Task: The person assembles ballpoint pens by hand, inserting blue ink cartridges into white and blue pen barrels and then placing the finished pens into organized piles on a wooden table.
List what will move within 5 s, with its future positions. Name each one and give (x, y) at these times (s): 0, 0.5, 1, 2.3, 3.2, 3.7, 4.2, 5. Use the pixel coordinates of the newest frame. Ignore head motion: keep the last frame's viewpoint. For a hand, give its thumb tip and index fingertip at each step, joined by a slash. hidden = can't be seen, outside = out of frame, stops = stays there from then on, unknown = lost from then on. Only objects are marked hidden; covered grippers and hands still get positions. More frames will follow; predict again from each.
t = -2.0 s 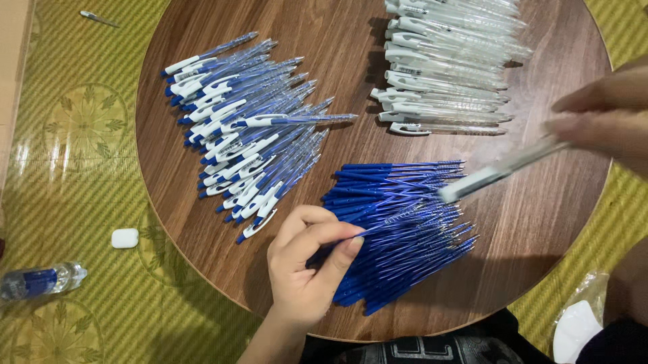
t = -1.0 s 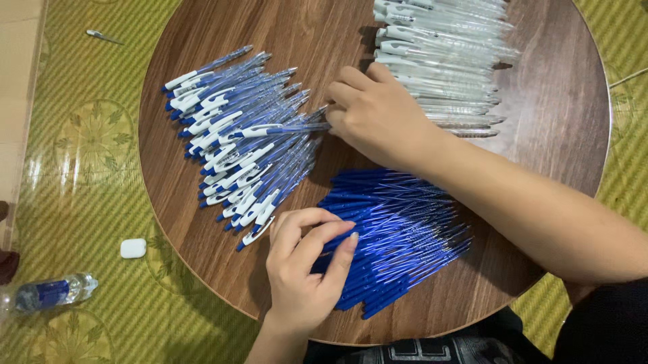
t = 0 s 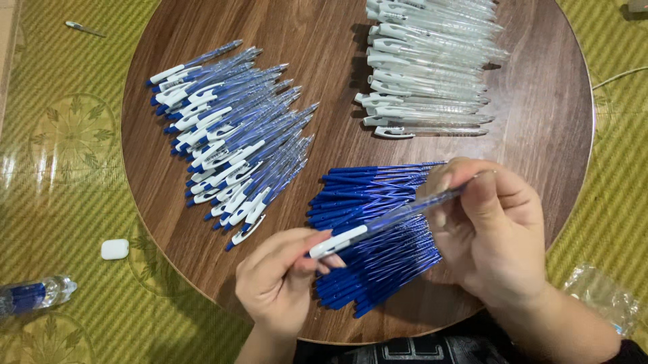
clear pen barrel with white clip: (397, 215) (472, 179) (564, 47) hidden hidden hidden hidden hidden
blue ink cartridge: hidden (384, 225) (364, 246) hidden hidden hidden hidden hidden
clear pen barrel with white clip: hidden hidden hidden (419, 228) (512, 183) (475, 99) (456, 55) hidden
blue ink cartridge: hidden hidden hidden hidden (383, 228) (363, 232) (369, 226) hidden
left hand: (309, 263)/(326, 239) (324, 260)/(319, 203) (354, 251)/(352, 246) (343, 265)/(345, 233) (318, 261)/(310, 192) (341, 242)/(346, 234) (352, 239)/(354, 224) (262, 227)/(243, 218)
right hand: (479, 183)/(444, 190) (594, 116)/(537, 136) (633, 49)/(626, 54) (451, 215)/(417, 207) (571, 149)/(528, 163) unknown

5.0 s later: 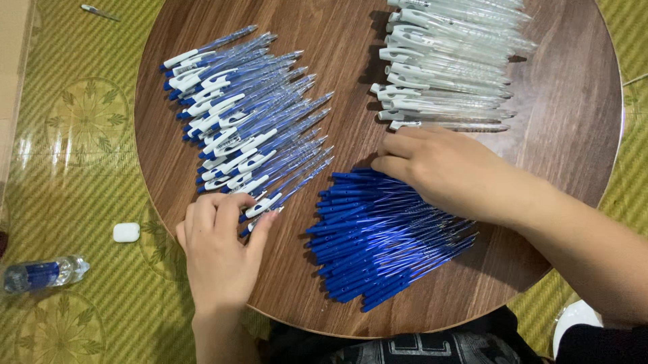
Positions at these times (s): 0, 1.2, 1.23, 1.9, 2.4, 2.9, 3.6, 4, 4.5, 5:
clear pen barrel with white clip: (290, 196) (294, 133) (313, 124) (435, 78) (486, 66) outside (471, 31) (470, 28) hidden hidden
blue ink cartridge: hidden hidden hidden hidden (380, 131) (372, 151) (416, 165) (416, 165) hidden hidden
clear pen barrel with white clip: hidden hidden hidden hidden hidden hidden hidden (278, 158) (376, 150) (437, 85)
left hand: (272, 215)/(253, 205) (265, 158)/(256, 155) (278, 153)/(268, 149) (338, 122)/(349, 110) (323, 133)/(352, 110) (373, 160)/(376, 161) (346, 152)/(342, 136) (307, 154)/(292, 148) (368, 159)/(364, 143) (352, 139)/(375, 160)
right hand: (393, 176)/(377, 164) (409, 116)/(400, 78) (406, 129)/(391, 78) (470, 53)/(449, 64) (531, 22)/(506, 45) outside (463, 45)/(464, 23) (470, 36)/(470, 21) (394, 144)/(386, 126) (490, 35)/(468, 51)

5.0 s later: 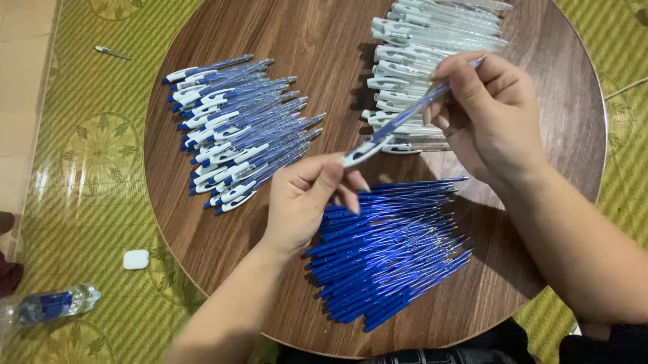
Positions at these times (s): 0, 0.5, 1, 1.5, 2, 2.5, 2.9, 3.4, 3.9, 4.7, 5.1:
clear pen barrel with white clip: (413, 111) (456, 86) (550, 7) (448, 49) (444, 45) hidden hidden hidden hidden hidden hidden
blue ink cartridge: hidden (367, 146) (365, 179) (389, 203) hidden hidden hidden hidden hidden hidden hidden
clear pen barrel with white clip: hidden hidden hidden hidden (275, 166) (272, 182) (276, 182) (367, 196) (416, 126) (430, 118) (541, 9)
blue ink cartridge: hidden hidden hidden hidden hidden hidden hidden hidden hidden (369, 157) (365, 183)
left hand: (337, 165)/(362, 182) (312, 152)/(344, 143) (363, 185)/(358, 191) (374, 224)/(359, 210) (303, 165)/(275, 160) (306, 163)/(296, 161) (311, 181)/(297, 171) (372, 218)/(374, 194) (327, 175)/(339, 174) (353, 174)/(356, 155) (360, 188)/(357, 190)
right hand: (455, 67)/(439, 80) (514, 33)/(490, 53) outside/(596, 23) (459, 57)/(460, 43) (469, 44)/(458, 33) (399, 111)/(389, 97) (398, 116)/(385, 104) (356, 213)/(341, 190) (451, 81)/(429, 110) (490, 61)/(463, 87) (557, 14)/(559, 22)

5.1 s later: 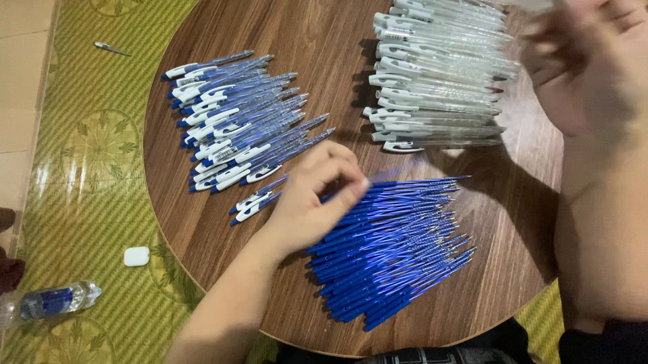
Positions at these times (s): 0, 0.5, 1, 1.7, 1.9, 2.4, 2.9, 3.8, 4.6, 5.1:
clear pen barrel with white clip: (552, 3) (441, 77) (442, 70) hidden hidden hidden hidden hidden hidden hidden
blue ink cartridge: (370, 180) (390, 190) hidden hidden hidden hidden hidden hidden hidden hidden
clear pen barrel with white clip: (278, 184) (278, 184) (280, 179) (395, 118) (400, 115) (466, 74) (524, 16) hidden hidden hidden
blue ink cartridge: hidden hidden hidden hidden hidden (366, 125) (354, 163) (336, 164) (359, 175) (373, 185)
left hand: (364, 185)/(361, 188) (359, 203)/(350, 189) (311, 182)/(295, 171) (309, 165)/(336, 143) (317, 164)/(340, 146) (289, 144)/(330, 141) (351, 170)/(349, 176) (344, 177)/(350, 159) (352, 178)/(347, 174) (368, 189)/(372, 186)
right hand: (568, 9)/(570, 17) (444, 87)/(445, 75) (444, 80)/(448, 65) (457, 71)/(441, 86) (460, 65)/(436, 83) (563, 11)/(519, 39) (576, 6)/(573, 23) (436, 155)/(439, 139) (415, 154)/(413, 153) (416, 180)/(405, 186)

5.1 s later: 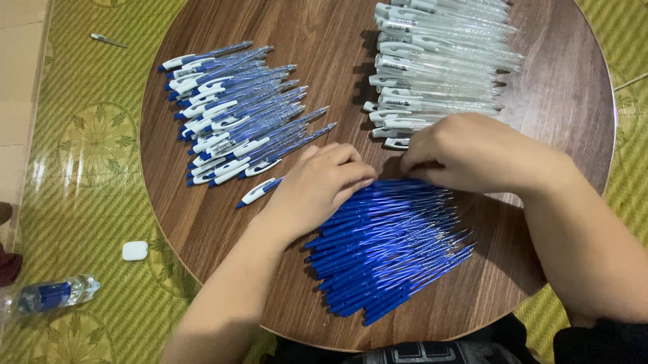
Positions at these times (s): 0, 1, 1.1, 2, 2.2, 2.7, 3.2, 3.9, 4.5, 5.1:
blue ink cartridge: (375, 180) hidden hidden (447, 170) (463, 169) (420, 171) (418, 171) (408, 180) hidden hidden
clear pen barrel with white clip: (283, 177) (283, 177) (283, 177) (283, 177) (283, 177) (283, 177) (283, 177) (283, 177) (286, 178) (308, 158)
left hand: (370, 184)/(374, 181) (354, 175)/(356, 184) (357, 188)/(365, 184) (355, 196)/(354, 197) (355, 195)/(359, 194) (358, 196)/(369, 189) (357, 197)/(368, 189) (359, 197)/(373, 184) (335, 169)/(341, 167) (324, 158)/(308, 151)
right hand: (419, 175)/(408, 181) (392, 185)/(376, 175) (422, 167)/(410, 161) (476, 173)/(475, 175) (485, 172)/(481, 175) (474, 180)/(457, 178) (476, 182)/(456, 179) (442, 189)/(428, 186) (397, 167)/(391, 172) (369, 171)/(351, 128)

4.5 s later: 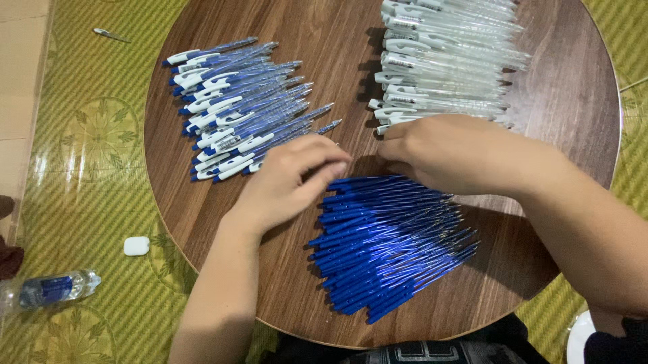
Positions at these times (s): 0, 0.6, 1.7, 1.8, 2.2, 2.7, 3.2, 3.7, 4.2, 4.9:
clear pen barrel with white clip: (291, 174) (313, 154) (480, 58) (453, 82) (525, 26) (449, 89) hidden hidden hidden hidden
blue ink cartridge: hidden hidden (363, 116) (362, 140) (358, 143) (386, 181) (380, 179) stops
blue pen with white clip: hidden hidden hidden hidden hidden (293, 146) (297, 153) (307, 140) (337, 144) (403, 95)
left hand: (340, 166)/(345, 164) (329, 155)/(312, 148) (287, 132)/(329, 134) (312, 136)/(340, 122) (350, 151)/(350, 154) (364, 191)/(358, 183) (305, 155)/(293, 153) (313, 146)/(300, 144) (336, 150)/(325, 146) (314, 140)/(343, 127)
right hand: (401, 165)/(395, 170) (374, 168)/(356, 125) (561, 5)/(533, 31) (522, 24)/(499, 48) outside/(595, 17) (465, 98)/(475, 83) (452, 128)/(462, 110) (434, 138)/(443, 128) (412, 146)/(417, 109) (459, 54)/(436, 71)

